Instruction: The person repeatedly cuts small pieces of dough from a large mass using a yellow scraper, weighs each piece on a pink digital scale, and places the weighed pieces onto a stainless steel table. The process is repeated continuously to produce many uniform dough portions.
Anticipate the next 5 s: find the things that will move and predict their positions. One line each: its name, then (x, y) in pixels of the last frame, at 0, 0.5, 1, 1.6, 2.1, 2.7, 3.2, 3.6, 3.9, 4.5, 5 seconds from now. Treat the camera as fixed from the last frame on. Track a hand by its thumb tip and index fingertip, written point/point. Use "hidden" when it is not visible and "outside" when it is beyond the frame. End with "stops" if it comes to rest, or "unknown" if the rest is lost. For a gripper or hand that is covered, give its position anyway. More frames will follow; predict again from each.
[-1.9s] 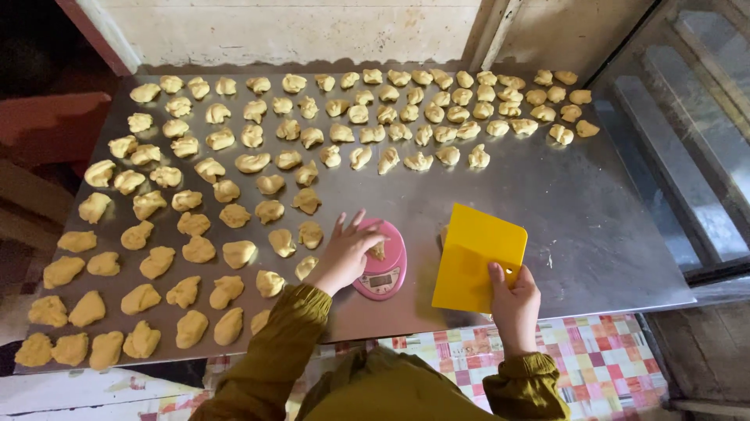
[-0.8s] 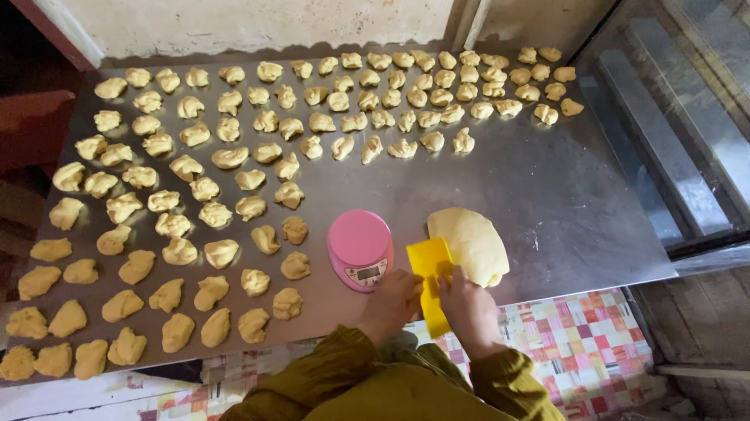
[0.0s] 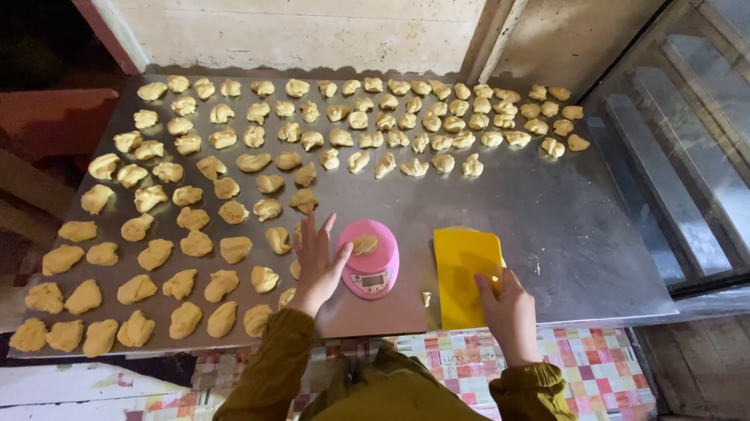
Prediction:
yellow plastic dough scraper: (469, 277) (457, 282) (483, 287) (584, 276) (515, 273) (475, 287) (487, 289) (449, 293) (440, 276) (476, 257) (483, 262)
small oval dough piece: (364, 244) (364, 244) (391, 229) (497, 169) (501, 162) stops
small rounded dough piece: hidden hidden hidden hidden hidden hidden hidden (437, 298) (427, 287) (367, 239) (367, 239)
left hand: (349, 244)/(334, 215) (353, 248)/(343, 228) (389, 234)/(392, 216) (494, 171)/(500, 167) (472, 210)/(473, 189) (441, 324)/(437, 290) (431, 304)/(429, 283) (437, 311)/(432, 289) (430, 299)/(424, 280) (371, 248)/(361, 231) (346, 242)/(345, 233)
right hand: (482, 277)/(495, 294) (470, 281)/(490, 299) (497, 292)/(510, 313) (599, 284)/(599, 296) (533, 279)/(544, 281) (487, 286)/(501, 285) (500, 290)/(513, 291) (460, 291)/(469, 285) (449, 275)/(462, 275) (486, 266)/(494, 277) (494, 269)/(500, 278)

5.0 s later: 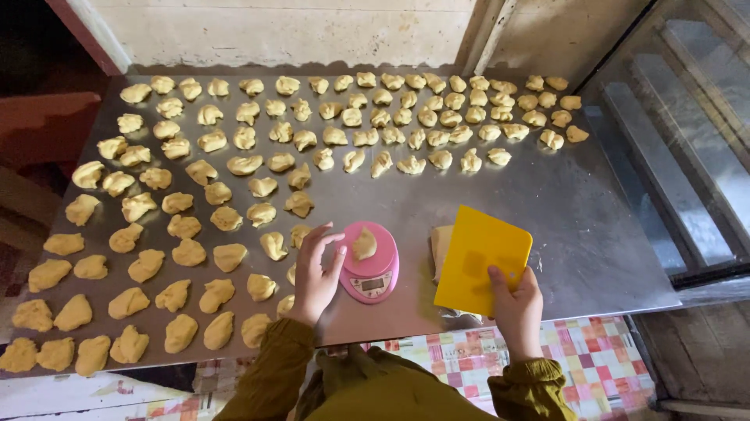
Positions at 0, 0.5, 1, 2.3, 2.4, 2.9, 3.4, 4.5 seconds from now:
yellow plastic dough scraper: (483, 262) (465, 278) (457, 286) (444, 288) (444, 289) (465, 283) (448, 302) (438, 288)
small rounded dough piece: (364, 243) (364, 243) (364, 243) (364, 243) (364, 244) (412, 273) (424, 298) (361, 248)
left hand: (342, 247)/(341, 237) (386, 270)/(389, 260) (437, 296)/(431, 285) (362, 249)/(343, 227) (367, 251)/(351, 228) (406, 279)/(416, 263) (412, 304)/(424, 297) (333, 256)/(321, 228)
right hand: (494, 269)/(501, 277) (476, 282)/(497, 278) (465, 284)/(477, 279) (452, 281)/(467, 280) (453, 281)/(467, 281) (478, 285)/(492, 289) (454, 299)/(469, 293) (446, 288)/(461, 279)

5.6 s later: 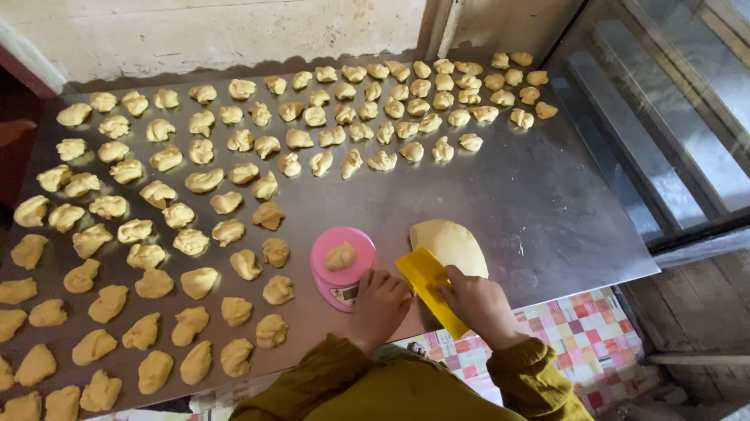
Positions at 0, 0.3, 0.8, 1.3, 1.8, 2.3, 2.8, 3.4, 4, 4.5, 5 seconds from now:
yellow plastic dough scraper: (431, 290) (420, 277) (420, 280) (422, 288) (422, 289) (535, 256) (582, 261) (486, 259) (431, 265) (421, 256) (450, 281)
small rounded dough piece: (340, 256) (340, 256) (339, 256) (341, 254) (348, 255) (473, 159) (494, 143) (499, 139) stops
left hand: (410, 300)/(407, 290) (408, 293)/(403, 290) (354, 265)/(326, 246) (327, 265)/(307, 241) (348, 261)/(353, 248) (469, 162)/(472, 153) (495, 147)/(503, 132) (411, 233)/(411, 218) (414, 303)/(415, 275) (419, 304)/(416, 274) (407, 298)/(416, 288)
right hand: (444, 289)/(451, 279) (430, 275)/(441, 265) (426, 278)/(442, 276) (430, 286)/(445, 290) (433, 287)/(454, 302) (549, 258)/(555, 271) (596, 264)/(601, 275) (503, 259)/(522, 260) (441, 263)/(453, 261) (431, 253)/(441, 248) (462, 282)/(470, 265)

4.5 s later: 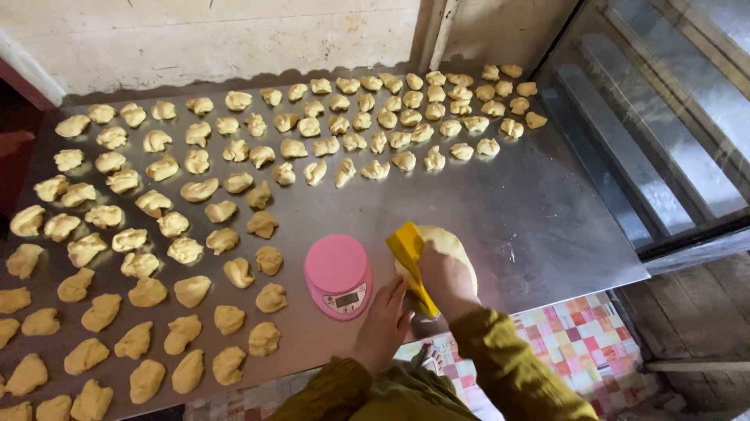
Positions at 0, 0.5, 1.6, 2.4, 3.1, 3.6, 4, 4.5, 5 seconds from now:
yellow plastic dough scraper: (411, 264) (439, 288) (434, 306) (441, 289) (429, 291) (443, 275) (446, 279) (459, 278) (472, 276)
small folded dough piece: hidden (401, 295) (376, 287) (335, 263) (335, 263) (335, 263) (335, 263) (334, 265) (391, 285)
left hand: (409, 312)/(406, 282) (397, 306)/(406, 296) (378, 296)/(368, 275) (413, 323)/(417, 298) (394, 306)/(401, 293) (341, 275)/(309, 242) (313, 262)/(301, 238) (333, 269)/(313, 244) (381, 293)/(389, 272)
right hand: (422, 260)/(431, 256) (451, 290)/(460, 273) (445, 304)/(454, 302) (456, 291)/(466, 281) (437, 292)/(450, 296) (455, 282)/(464, 291) (457, 285)/(465, 291) (465, 284)/(479, 290) (479, 285)/(495, 297)

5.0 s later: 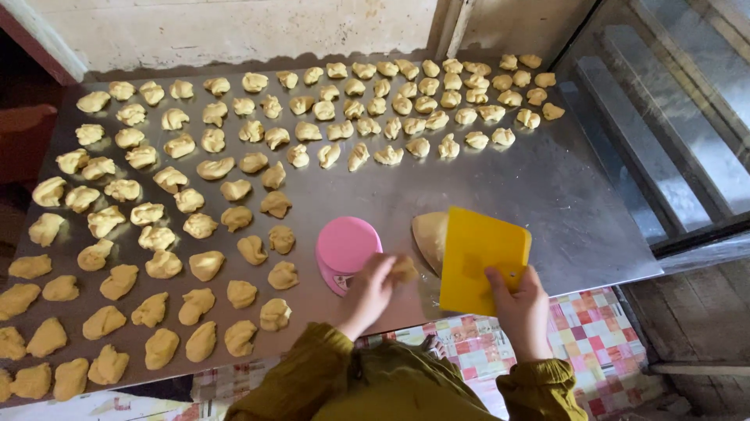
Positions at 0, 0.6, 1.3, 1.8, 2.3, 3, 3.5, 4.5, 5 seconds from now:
yellow plastic dough scraper: (484, 263) (439, 300) (433, 281) (448, 288) (444, 291) (559, 243) (593, 231) (464, 263) (454, 272)
small folded dough piece: (402, 270) (409, 297) (347, 247) (345, 247) (350, 244) (510, 170) (531, 145) stops
left hand: (392, 277)/(401, 256) (398, 304)/(411, 294) (375, 273)/(345, 224) (346, 271)/(302, 218) (345, 252)/(353, 239) (506, 171)/(512, 163) (541, 163)/(534, 146) (417, 312)/(414, 294) (423, 308)/(425, 288)
right hand: (491, 272)/(507, 285) (447, 297)/(464, 302) (441, 279)/(456, 279) (458, 287)/(475, 297) (457, 292)/(473, 301) (573, 247)/(584, 264) (607, 235)/(621, 253) (482, 270)/(489, 268) (468, 270)/(472, 263)

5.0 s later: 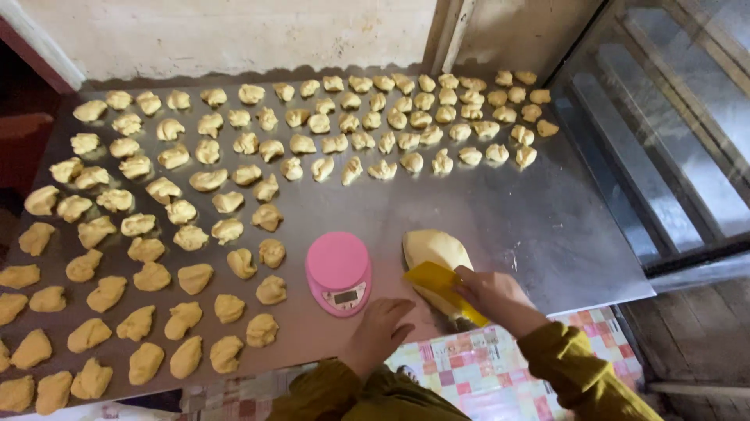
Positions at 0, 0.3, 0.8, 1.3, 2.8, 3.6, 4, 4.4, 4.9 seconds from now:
yellow plastic dough scraper: (444, 289) (429, 282) (424, 283) (460, 273) (419, 278) (434, 280) (452, 274) (442, 287) (418, 275)
elongated dough piece: hidden hidden (388, 276) (331, 253) stops
left hand: (411, 325)/(414, 305) (422, 337)/(412, 299) (381, 297)/(386, 277) (336, 268)/(320, 243) (403, 288)/(399, 279) (327, 267)/(301, 239) (325, 267)/(307, 242) (356, 278)/(345, 257) (403, 295)/(401, 274)
right hand: (457, 287)/(462, 279) (438, 280)/(452, 275) (437, 286)/(448, 299) (473, 281)/(477, 290) (430, 272)/(444, 269) (443, 279)/(454, 280) (463, 274)/(474, 284) (457, 287)/(469, 283) (440, 279)/(440, 278)

